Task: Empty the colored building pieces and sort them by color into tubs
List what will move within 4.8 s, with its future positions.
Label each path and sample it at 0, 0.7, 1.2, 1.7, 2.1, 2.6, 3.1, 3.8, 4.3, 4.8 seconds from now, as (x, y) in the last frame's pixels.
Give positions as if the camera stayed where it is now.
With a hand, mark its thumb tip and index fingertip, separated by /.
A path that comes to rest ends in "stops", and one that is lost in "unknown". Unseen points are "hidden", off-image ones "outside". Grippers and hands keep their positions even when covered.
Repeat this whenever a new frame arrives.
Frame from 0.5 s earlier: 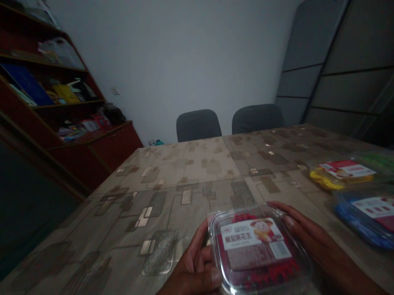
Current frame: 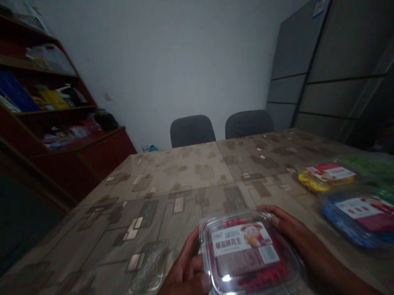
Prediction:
clear lidded tub of red pieces: (246, 254) (245, 252) (247, 252) (246, 252) (245, 254) (247, 254) (236, 227) (239, 225) (239, 225) (237, 222)
left hand: (209, 281)/(207, 225) (212, 274)/(206, 220) (225, 277)/(219, 218) (224, 279)/(221, 225) outside/(223, 235) (229, 290)/(224, 232) (212, 258)/(222, 212) (232, 265)/(239, 221) (233, 257)/(242, 224) (229, 253)/(238, 222)
right hand: (269, 212)/(256, 208) (267, 212)/(253, 205) (278, 218)/(259, 215) (279, 278)/(262, 215) outside/(255, 222) (281, 227)/(265, 221) (269, 210)/(257, 207) (268, 208)/(256, 206) (269, 213)/(256, 203) (267, 222)/(256, 209)

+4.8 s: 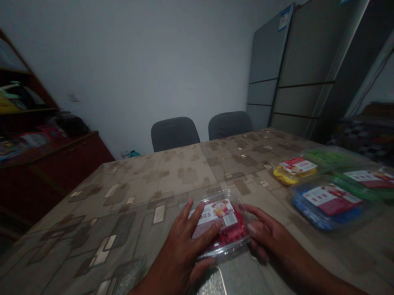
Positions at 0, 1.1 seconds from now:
left hand: (211, 260)/(219, 225) (186, 213)/(186, 216)

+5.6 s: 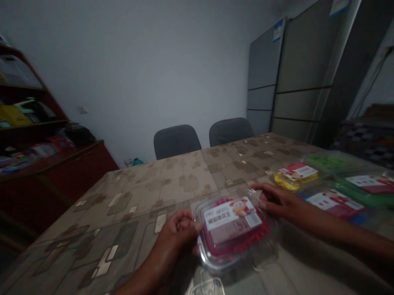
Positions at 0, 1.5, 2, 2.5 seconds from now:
clear lidded tub of red pieces: (233, 227) (269, 160) stops
left hand: (206, 222)/(196, 222) (254, 159)/(252, 160) (248, 235)/(251, 236) (285, 221)/(277, 217)
right hand: (255, 202)/(247, 191) (276, 140)/(276, 137) (344, 174)/(332, 171) (370, 190)/(359, 195)

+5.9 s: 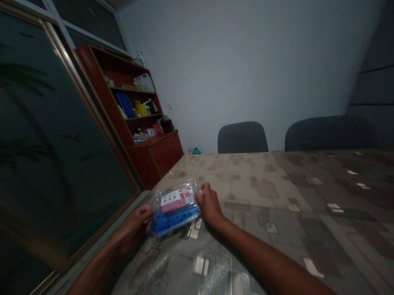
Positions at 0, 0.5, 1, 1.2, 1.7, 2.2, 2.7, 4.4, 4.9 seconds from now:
clear plastic tub for blue pieces: (176, 215) (171, 217) (191, 221) (198, 221) (191, 214) (198, 216) (144, 182) (206, 180) (206, 180)
clear labeled lid of blue tub: (177, 199) (202, 188) (250, 192) (250, 193) (250, 193) (249, 194) (238, 192) (161, 234) (161, 234)
blue building pieces: (176, 219) (171, 216) (191, 219) (199, 219) (191, 213) (213, 235) stops
left hand: (160, 209)/(149, 216) (155, 209)/(143, 218) (174, 216)/(163, 226) (183, 220)/(174, 229) (174, 217)/(167, 228) (184, 240)/(184, 242) (128, 200)/(121, 210) (190, 196)/(186, 188) unknown
right hand: (196, 193)/(197, 189) (219, 185)/(220, 187) (261, 199)/(262, 200) (259, 202)/(260, 201) (258, 202)/(259, 201) (258, 203)/(259, 203) (249, 209)/(246, 201) unknown

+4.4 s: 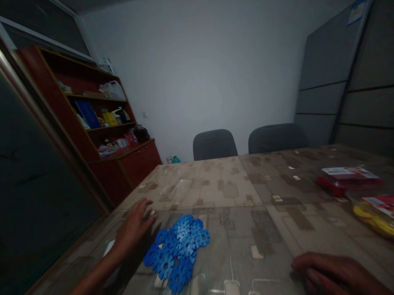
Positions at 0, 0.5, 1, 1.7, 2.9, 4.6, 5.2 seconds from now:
clear plastic tub for yellow pieces: (377, 217) (377, 217) (377, 217) outside (331, 243) hidden (148, 224)
clear labeled lid of yellow tub: (382, 205) (382, 205) (382, 205) outside (330, 227) (206, 199) (206, 202)
yellow building pieces: (373, 220) (373, 220) (373, 220) outside (332, 253) hidden (166, 239)

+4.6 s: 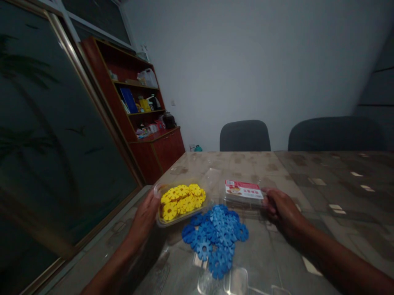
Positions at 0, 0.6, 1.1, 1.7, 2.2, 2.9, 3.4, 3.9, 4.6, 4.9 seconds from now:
clear plastic tub for yellow pieces: hidden (190, 206) (185, 203) (120, 172) (104, 174) (171, 168) (205, 165) (217, 165) stops
clear labeled lid of yellow tub: (243, 192) (243, 195) (245, 193) (235, 182) (134, 244) hidden hidden hidden hidden hidden
yellow building pieces: hidden (205, 223) (218, 232) stops
right hand: (263, 188)/(267, 200) (263, 193)/(265, 199) (264, 192)/(262, 193) (253, 192)/(249, 189) (134, 261)/(148, 250) unknown

